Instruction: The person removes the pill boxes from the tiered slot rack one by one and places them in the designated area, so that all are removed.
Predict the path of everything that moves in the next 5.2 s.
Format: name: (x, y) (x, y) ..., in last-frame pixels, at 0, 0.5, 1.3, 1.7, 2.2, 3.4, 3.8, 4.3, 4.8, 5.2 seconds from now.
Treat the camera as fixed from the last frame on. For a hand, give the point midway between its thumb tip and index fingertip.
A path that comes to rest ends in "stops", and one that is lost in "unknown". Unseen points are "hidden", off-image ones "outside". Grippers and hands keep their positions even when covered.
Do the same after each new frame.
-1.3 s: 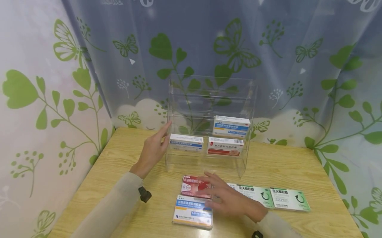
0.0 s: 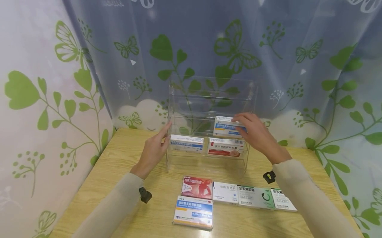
blue and white pill box: (231, 128) (227, 127) (226, 131) (228, 160) (232, 200) (233, 217) stops
right hand: (232, 125) (230, 122) (233, 125) (233, 150) (234, 185) (231, 201) (229, 202) stops

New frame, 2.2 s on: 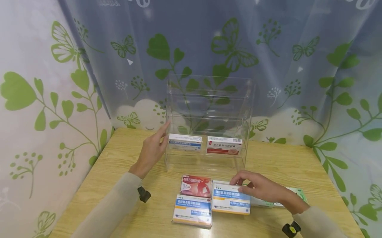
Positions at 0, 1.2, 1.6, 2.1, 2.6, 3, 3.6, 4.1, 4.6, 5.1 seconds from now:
blue and white pill box: (231, 198) (232, 215) (232, 216) (232, 216) (233, 216) (234, 217) (231, 215) stops
right hand: (232, 183) (229, 199) (228, 200) (228, 201) (229, 201) (229, 202) (225, 200) (214, 181) (214, 142) (199, 137)

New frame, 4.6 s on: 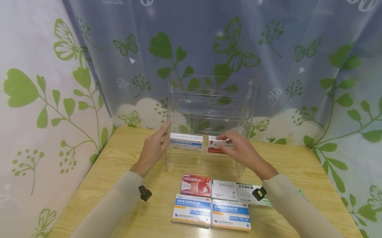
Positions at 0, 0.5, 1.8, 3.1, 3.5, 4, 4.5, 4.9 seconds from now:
blue and white pill box: (186, 141) (186, 141) (194, 131) (265, 182) (273, 206) (272, 219) stops
right hand: (215, 142) (200, 137) (203, 129) (272, 170) (278, 191) (278, 203) (275, 205) (275, 205)

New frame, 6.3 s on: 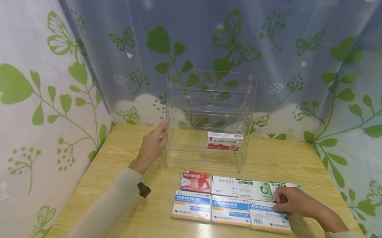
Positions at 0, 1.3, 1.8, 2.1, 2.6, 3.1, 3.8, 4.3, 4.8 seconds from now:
white and red pill box: (224, 141) (224, 141) (224, 141) (224, 142) (223, 142) (239, 135) (289, 186) (313, 220) (312, 221)
right hand: (272, 201) (258, 144) (237, 136) (229, 138) (224, 138) (245, 132) (289, 173) (304, 199) (304, 203)

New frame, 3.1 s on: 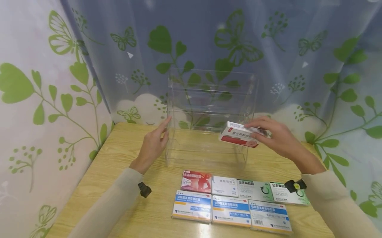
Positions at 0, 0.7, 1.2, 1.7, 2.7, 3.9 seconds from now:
white and red pill box: (241, 136) (290, 187) (314, 221) (313, 222) (310, 220) (310, 219)
right hand: (246, 132) (290, 173) (305, 200) (305, 203) (303, 204) unknown

